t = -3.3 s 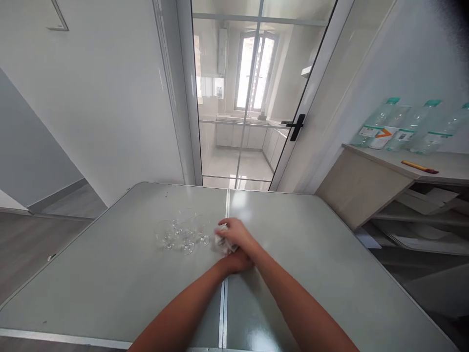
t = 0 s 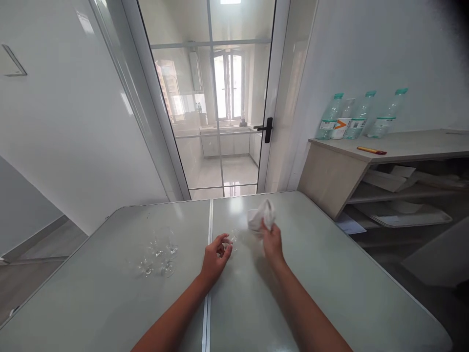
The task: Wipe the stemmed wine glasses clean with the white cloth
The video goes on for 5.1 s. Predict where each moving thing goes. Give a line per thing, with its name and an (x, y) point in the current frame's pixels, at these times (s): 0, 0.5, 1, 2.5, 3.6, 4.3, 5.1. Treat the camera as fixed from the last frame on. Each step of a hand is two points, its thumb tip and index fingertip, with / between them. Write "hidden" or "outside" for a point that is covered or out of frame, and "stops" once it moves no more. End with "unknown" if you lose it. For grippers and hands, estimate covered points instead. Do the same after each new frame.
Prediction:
white cloth: (262, 217) (240, 237) (238, 236) (241, 237) (246, 238) (245, 233) (270, 225)
clear stemmed wine glass: (229, 243) (234, 251) (234, 245) (232, 248) (238, 256) (238, 249) (240, 244)
left hand: (230, 246)/(229, 237) (235, 249)/(237, 248) (238, 254)/(233, 240) (238, 253)/(232, 242) (234, 243)/(241, 261) (237, 245)/(242, 252) (236, 250)/(237, 258)
right hand: (263, 222)/(260, 224) (241, 242)/(233, 230) (241, 233)/(237, 228) (244, 237)/(238, 236) (247, 237)/(243, 239) (241, 241)/(241, 237) (277, 220)/(269, 219)

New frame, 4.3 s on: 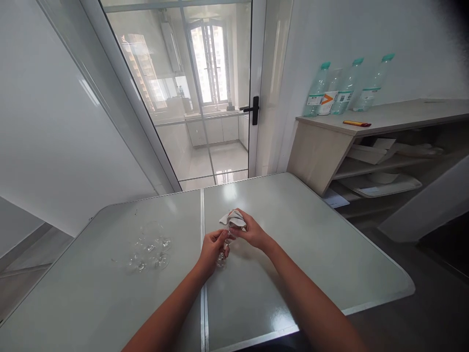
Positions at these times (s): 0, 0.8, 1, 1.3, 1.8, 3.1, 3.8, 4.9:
white cloth: (234, 219) (259, 208) (228, 217) (231, 213) (232, 213) (234, 226) (222, 226) (222, 218)
clear stemmed wine glass: (229, 235) (230, 230) (227, 227) (226, 225) (227, 225) (232, 235) (220, 234) (218, 227)
left hand: (227, 231)/(234, 237) (227, 237)/(229, 243) (226, 235)/(227, 246) (225, 234)/(228, 243) (223, 234)/(227, 240) (232, 242)/(232, 247) (220, 231)/(219, 239) (222, 232)/(225, 238)
right hand: (230, 227)/(230, 223) (265, 203)/(258, 203) (244, 207)/(229, 209) (246, 207)/(234, 205) (244, 207)/(231, 206) (232, 217)/(237, 229) (222, 232)/(216, 214) (224, 224)/(222, 210)

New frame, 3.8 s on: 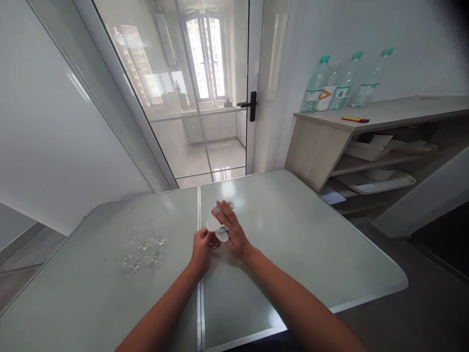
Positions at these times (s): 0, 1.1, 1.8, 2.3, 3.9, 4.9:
white cloth: (218, 224) (218, 216) (219, 230) (218, 244) (223, 246) (224, 231)
clear stemmed wine glass: (217, 232) (215, 226) (212, 222) (215, 221) (209, 224) (210, 225)
left hand: (216, 229)/(216, 237) (218, 230)/(221, 236) (217, 230)/(219, 235) (209, 226)/(209, 221) (205, 225)/(210, 216) (204, 228)/(207, 215)
right hand: (219, 231)/(212, 212) (220, 223)/(218, 208) (216, 228)/(222, 233) (214, 231)/(214, 234) (217, 224)/(219, 234) (232, 210)/(230, 216)

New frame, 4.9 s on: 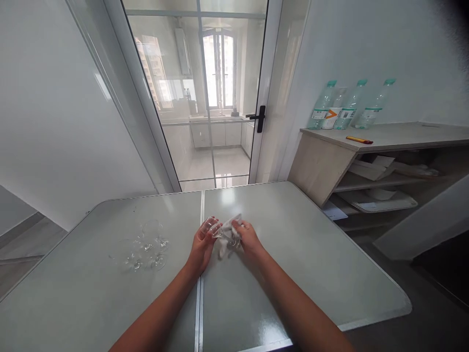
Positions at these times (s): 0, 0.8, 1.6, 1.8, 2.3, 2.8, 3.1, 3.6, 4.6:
white cloth: (229, 237) (235, 228) (240, 227) (238, 229) (229, 237) (223, 249) (224, 248) (225, 247) (243, 230)
clear stemmed wine glass: (215, 230) (215, 232) (220, 231) (220, 232) (214, 230) (214, 229) (218, 229) (221, 221) (251, 210)
left hand: (209, 232)/(212, 219) (223, 240)/(211, 224) (225, 241)/(214, 224) (225, 240)/(215, 224) (218, 233)/(207, 219) (221, 233)/(211, 217) (221, 233)/(212, 216) (217, 230)/(212, 218) (176, 217)/(177, 210)
right hand: (238, 217)/(234, 223) (232, 223)/(231, 224) (236, 225)/(235, 223) (235, 227)/(233, 223) (231, 240)/(225, 239) (230, 250)/(217, 236) (231, 248)/(218, 235) (232, 248)/(218, 232) (249, 234)/(248, 219)

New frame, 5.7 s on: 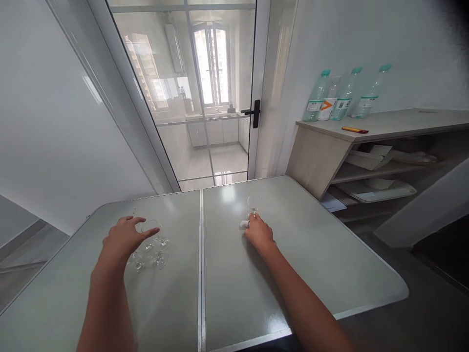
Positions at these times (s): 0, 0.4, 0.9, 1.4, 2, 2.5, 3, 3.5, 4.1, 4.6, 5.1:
white cloth: (245, 225) (246, 225) (231, 224) (229, 246) (224, 226) (226, 228) (232, 236) (226, 230) (228, 231) (225, 232) (227, 225)
clear stemmed wine glass: (156, 236) (155, 233) (157, 201) (192, 227) (214, 235) (219, 237) (219, 245) (218, 238) (218, 244) (217, 240) (220, 240)
left hand: (157, 225)/(144, 220) (161, 227)/(151, 222) (147, 200)/(145, 193) (180, 209)/(194, 210) (219, 241)/(213, 224) (223, 243)/(219, 227) (226, 249)/(225, 243) (222, 245)/(217, 232) (218, 237)/(221, 248) (224, 244)/(222, 242) (222, 241)/(225, 240)
right hand: (252, 229)/(249, 219) (253, 231)/(251, 226) (232, 226)/(235, 235) (229, 218)/(221, 228) (232, 229)/(224, 228) (226, 239)/(218, 229) (228, 240)/(225, 233) (224, 231)/(219, 218) (226, 236)/(223, 236) (224, 231)/(219, 218) (224, 239)/(219, 233)

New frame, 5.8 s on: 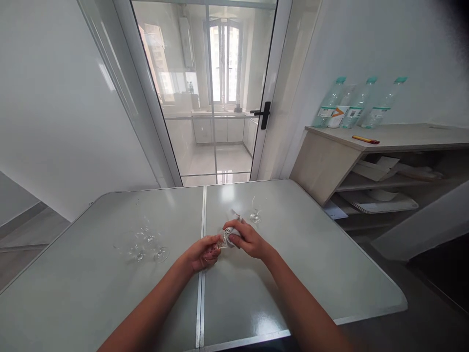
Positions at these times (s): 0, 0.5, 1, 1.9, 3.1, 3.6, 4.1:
white cloth: (232, 232) (228, 230) (234, 221) (248, 218) (228, 237) (235, 231) (222, 231)
clear stemmed wine glass: (223, 242) (220, 236) (221, 234) (223, 225) (222, 245) (226, 239) (218, 224)
left hand: (222, 235)/(225, 246) (226, 243)/(223, 228) (226, 240)/(223, 227) (223, 235)/(219, 238) (221, 248)/(221, 252) (227, 244)/(223, 250) (215, 236)/(213, 248)
right hand: (231, 235)/(225, 231) (227, 233)/(222, 222) (230, 233)/(225, 222) (248, 214)/(249, 215) (224, 234)/(227, 239) (235, 219)/(218, 225) (222, 229)/(215, 234)

